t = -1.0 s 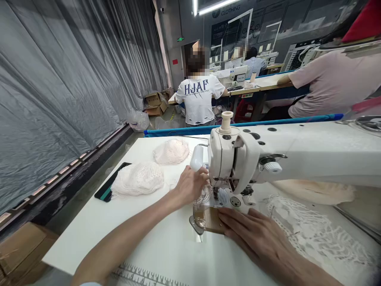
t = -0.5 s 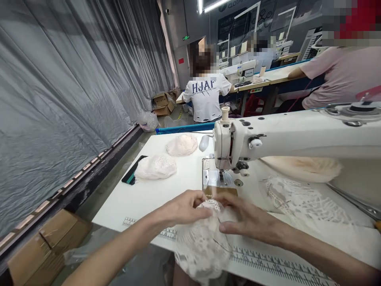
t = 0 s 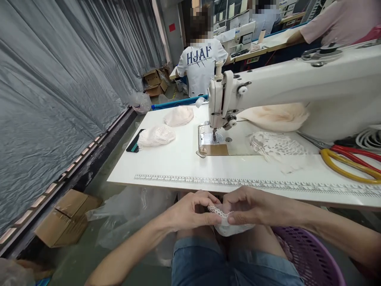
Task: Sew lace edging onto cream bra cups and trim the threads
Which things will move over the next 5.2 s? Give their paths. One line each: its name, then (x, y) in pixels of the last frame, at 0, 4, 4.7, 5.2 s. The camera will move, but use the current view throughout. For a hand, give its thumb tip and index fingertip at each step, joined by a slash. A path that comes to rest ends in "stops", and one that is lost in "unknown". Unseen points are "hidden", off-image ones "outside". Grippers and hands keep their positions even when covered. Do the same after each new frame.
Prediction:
cream lace-edged bra cup: (229, 222) (217, 211) (220, 229) (215, 230)
white lace fabric piece: (279, 149) (255, 273) hidden hidden
left hand: (225, 224)/(224, 221) (216, 205)/(223, 213) (214, 220)/(224, 226) (209, 224)/(213, 227)
right hand: (225, 220)/(230, 225) (236, 239)/(243, 255) (221, 214)/(222, 221) (227, 220)/(230, 229)

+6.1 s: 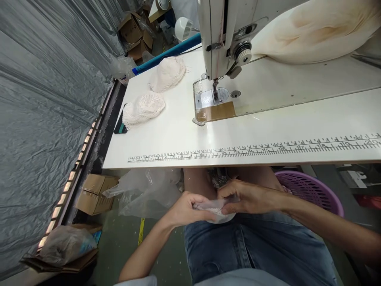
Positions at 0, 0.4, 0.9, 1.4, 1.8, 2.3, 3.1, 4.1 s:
cream lace-edged bra cup: (217, 211) (215, 211) (220, 220) (212, 217) (217, 217) (218, 215) (219, 215) (223, 225)
left hand: (218, 218)/(216, 213) (213, 211)/(210, 212) (216, 220)/(215, 218) (206, 220)/(206, 217) (214, 221)/(214, 217) (210, 220)/(210, 217) (211, 222)/(209, 220) (220, 230)/(220, 225)
right hand: (223, 212)/(232, 215) (228, 212)/(230, 212) (227, 212)/(231, 218) (225, 218)/(229, 220) (227, 219)/(232, 219) (236, 212)/(229, 209) (237, 207)/(227, 207) (235, 226)/(237, 230)

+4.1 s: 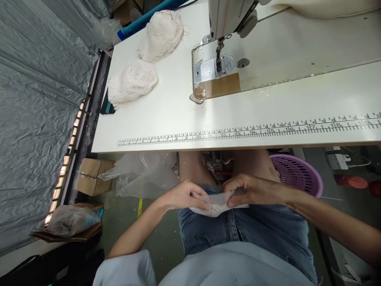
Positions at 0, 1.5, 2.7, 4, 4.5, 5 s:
cream lace-edged bra cup: (215, 205) (222, 202) (221, 202) (219, 196) (223, 195) (224, 196)
left hand: (213, 210)/(213, 205) (217, 211)/(217, 206) (216, 204)/(213, 203) (222, 203)/(218, 198) (221, 196)/(218, 193) (221, 194)/(222, 194)
right hand: (228, 206)/(229, 209) (235, 203)/(234, 206) (231, 204)/(234, 208) (224, 202)/(233, 203) (228, 197)/(236, 200) (231, 199)/(239, 203)

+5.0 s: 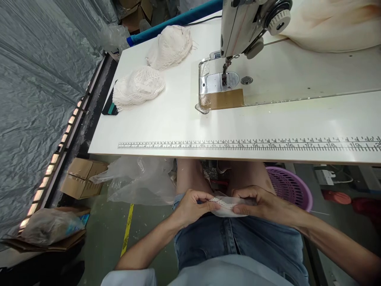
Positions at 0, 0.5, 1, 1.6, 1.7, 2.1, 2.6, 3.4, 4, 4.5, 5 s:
cream lace-edged bra cup: (225, 207) (223, 207) (211, 190) (219, 198) (221, 199) (223, 206) (222, 209) (220, 212) (221, 209) (219, 210) (215, 211)
left hand: (222, 205)/(222, 204) (221, 210)/(219, 207) (214, 191)/(210, 195) (210, 195)/(209, 180) (211, 199)/(212, 194) (217, 211)/(216, 206) (217, 222)/(219, 212) (209, 214)/(213, 213) (209, 218)/(217, 209) (208, 216)/(213, 210) (203, 218)/(212, 210)
right hand: (232, 211)/(239, 215) (230, 213)/(237, 215) (220, 195)/(218, 183) (222, 192)/(220, 198) (226, 196)/(224, 201) (233, 199)/(229, 201) (226, 208)/(229, 209) (230, 210)/(230, 209) (227, 207)/(230, 207) (227, 206)/(229, 206) (223, 206)/(227, 208)

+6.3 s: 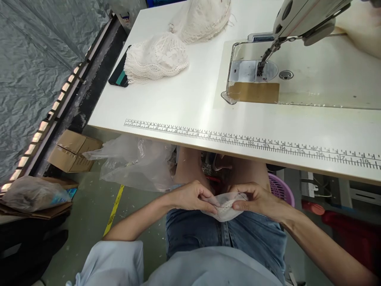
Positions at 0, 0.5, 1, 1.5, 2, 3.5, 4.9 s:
right hand: (232, 207)/(230, 205) (227, 206)/(229, 208) (228, 211)/(231, 214) (234, 211)/(231, 213) (230, 213)/(230, 213) (228, 210)/(230, 216) (226, 207)/(229, 211)

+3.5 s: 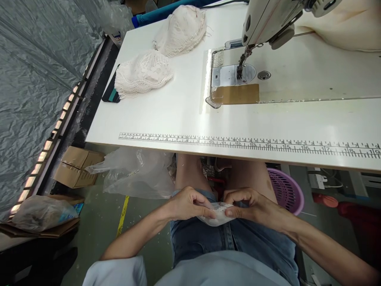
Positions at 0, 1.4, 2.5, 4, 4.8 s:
cream lace-edged bra cup: (218, 214) (218, 209) (218, 213) (230, 213) (244, 211)
left hand: (218, 217)/(216, 216) (220, 212)/(215, 214) (216, 215)/(216, 215) (240, 216)/(228, 209) (255, 214)/(243, 207)
right hand: (224, 213)/(228, 219) (222, 210)/(227, 213) (221, 211)/(229, 218) (233, 210)/(238, 216) (249, 207)/(251, 212)

